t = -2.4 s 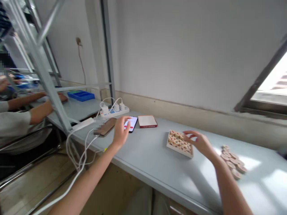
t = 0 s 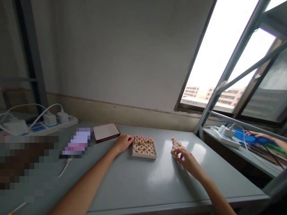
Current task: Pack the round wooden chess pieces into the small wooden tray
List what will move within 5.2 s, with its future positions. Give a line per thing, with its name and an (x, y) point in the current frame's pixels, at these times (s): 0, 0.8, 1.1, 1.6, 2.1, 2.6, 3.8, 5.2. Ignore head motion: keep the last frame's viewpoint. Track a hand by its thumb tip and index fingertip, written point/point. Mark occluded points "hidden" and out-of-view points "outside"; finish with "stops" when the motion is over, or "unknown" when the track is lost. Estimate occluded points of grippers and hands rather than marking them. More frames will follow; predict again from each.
round wooden chess piece: (175, 154) (149, 139) hidden hidden hidden hidden hidden hidden
round wooden chess piece: (179, 153) (179, 153) (167, 143) (153, 142) (155, 142) hidden hidden hidden
round wooden chess piece: hidden (176, 147) (176, 147) (176, 147) (176, 147) (174, 146) (138, 141) hidden
left hand: (133, 138)/(132, 143) (134, 137)/(133, 141) (134, 138)/(133, 142) (134, 138)/(132, 143) (135, 138)/(133, 143) (134, 138)/(133, 143) (135, 138)/(132, 148) (139, 144)/(131, 149)
right hand: (175, 155)/(172, 153) (146, 142)/(147, 139) (166, 145)/(164, 141) (152, 144)/(151, 142) (155, 142)/(156, 142) (174, 146)/(173, 147) (138, 146)/(137, 144) (142, 147)/(144, 143)

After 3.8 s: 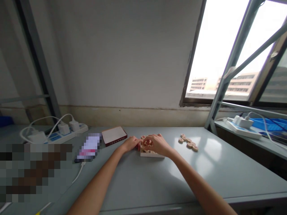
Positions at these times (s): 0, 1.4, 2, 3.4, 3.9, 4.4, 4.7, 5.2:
round wooden chess piece: (190, 145) (190, 145) (194, 149) hidden hidden hidden hidden hidden
round wooden chess piece: (195, 148) (195, 148) hidden (192, 152) (162, 145) stops
left hand: (142, 139)/(139, 149) (146, 144)/(139, 150) (141, 144)/(138, 150) stops
right hand: (145, 146)/(144, 144) (149, 146)/(151, 143) (194, 148)/(192, 147) (190, 151)/(192, 152) (161, 147)/(161, 144) (160, 146)/(160, 143) (161, 147)/(160, 144) (179, 136)/(178, 133)

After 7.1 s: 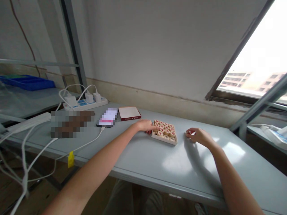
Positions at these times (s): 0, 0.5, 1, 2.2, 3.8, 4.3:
round wooden chess piece: (188, 135) (164, 133) (162, 133) hidden hidden hidden
round wooden chess piece: (210, 136) (210, 136) (210, 136) (189, 139) hidden hidden
round wooden chess piece: (210, 138) (210, 138) (210, 138) hidden (199, 135) (175, 136)
left hand: (162, 129)/(149, 134) (163, 135)/(149, 136) (159, 133)/(149, 137) (153, 131)/(151, 136) stops
right hand: (186, 133)/(187, 133) (165, 134)/(163, 133) (165, 136)/(162, 132) (186, 139)/(186, 135) (199, 135)/(196, 135) (176, 137)/(174, 135)

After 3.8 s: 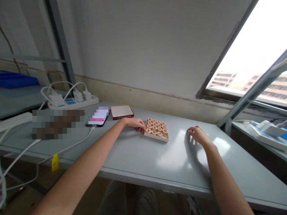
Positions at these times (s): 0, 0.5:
round wooden chess piece: (189, 132) (166, 133)
right hand: (190, 131)/(187, 132) (168, 135)/(166, 132)

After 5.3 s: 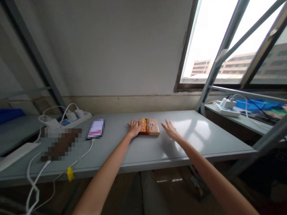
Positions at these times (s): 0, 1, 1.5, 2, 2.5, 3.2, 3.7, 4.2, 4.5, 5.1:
red cardboard box lid: (148, 127) (124, 115) stops
round wooden chess piece: hidden (154, 120) (154, 120) (157, 117) (160, 115) (166, 111) stops
round wooden chess piece: hidden (157, 126) (157, 126) (157, 126) (157, 126) (157, 126) (157, 125) (173, 121) (172, 115) (172, 115)
round wooden chess piece: hidden (157, 130) (157, 130) (157, 130) (157, 130) (157, 130) (157, 130) (157, 130) (158, 130) (177, 127)
left hand: (142, 122)/(140, 123) (136, 119)/(134, 114) (140, 119)/(143, 119) stops

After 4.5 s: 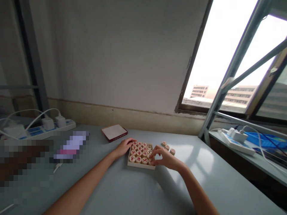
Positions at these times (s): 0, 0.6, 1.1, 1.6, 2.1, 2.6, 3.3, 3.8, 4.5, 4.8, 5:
round wooden chess piece: (167, 148) (167, 148) (167, 148) (171, 148) (176, 149) hidden hidden hidden hidden hidden hidden
round wooden chess piece: (152, 161) (177, 159) (179, 158) (181, 158) (183, 157) (183, 157) (183, 157) (183, 157) hidden hidden hidden
round wooden chess piece: hidden hidden hidden hidden (144, 145) (169, 145) (170, 145) (170, 145) hidden hidden hidden
round wooden chess piece: hidden hidden hidden hidden hidden hidden (159, 145) (174, 149) hidden hidden hidden
round wooden chess piece: hidden hidden hidden hidden hidden hidden hidden (144, 156) (165, 152) (170, 151) (162, 155)
right hand: (151, 164)/(150, 160) (176, 156)/(180, 156) (163, 149)/(165, 137) (175, 149)/(169, 142) (147, 147)/(141, 144) (169, 144)/(167, 140) (160, 148)/(159, 146) (144, 157)/(140, 154) (165, 156)/(163, 150) (171, 156)/(170, 151) (163, 158)/(162, 154)

